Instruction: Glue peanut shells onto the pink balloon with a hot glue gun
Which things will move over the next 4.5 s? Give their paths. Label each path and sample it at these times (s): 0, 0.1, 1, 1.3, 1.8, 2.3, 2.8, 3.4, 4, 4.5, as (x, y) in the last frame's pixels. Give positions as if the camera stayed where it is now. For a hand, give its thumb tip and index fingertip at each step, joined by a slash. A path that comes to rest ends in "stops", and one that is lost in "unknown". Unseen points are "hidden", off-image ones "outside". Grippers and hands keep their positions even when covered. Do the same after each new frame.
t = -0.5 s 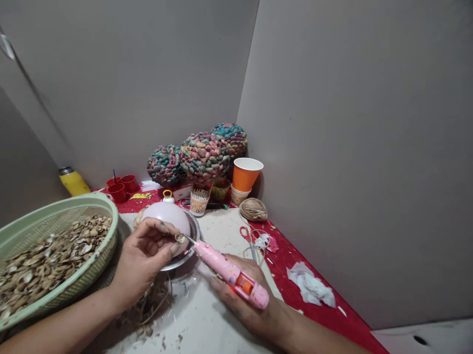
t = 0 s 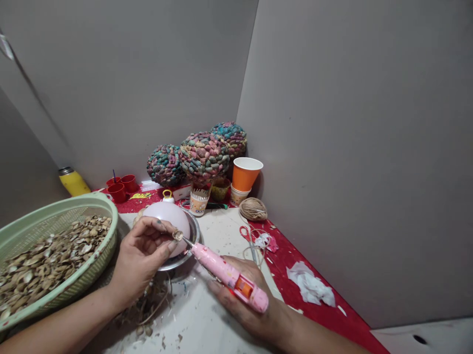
pink hot glue gun: (228, 276) (227, 277) (226, 278) (226, 278) (226, 277) (227, 278) (227, 276) (227, 270) (226, 276) (234, 251)
peanut shell: (177, 235) (177, 235) (182, 241) (181, 240) (179, 236) (177, 233) (177, 234) (178, 236) (184, 243) (120, 216)
left hand: (176, 240)/(163, 233) (176, 241)/(163, 232) (183, 246)/(170, 238) (183, 244)/(169, 236) (178, 240)/(166, 233) (175, 238)/(162, 230) (175, 238)/(162, 229) (176, 239)/(163, 230) (184, 246)/(171, 236) (120, 224)/(91, 211)
right hand: (210, 283)/(230, 295) (209, 283)/(226, 294) (209, 284)/(230, 297) (209, 284)/(229, 296) (209, 283)/(229, 296) (209, 283)/(224, 297) (208, 281)/(229, 293) (210, 276)/(223, 290) (210, 284)/(231, 297) (226, 260)/(236, 259)

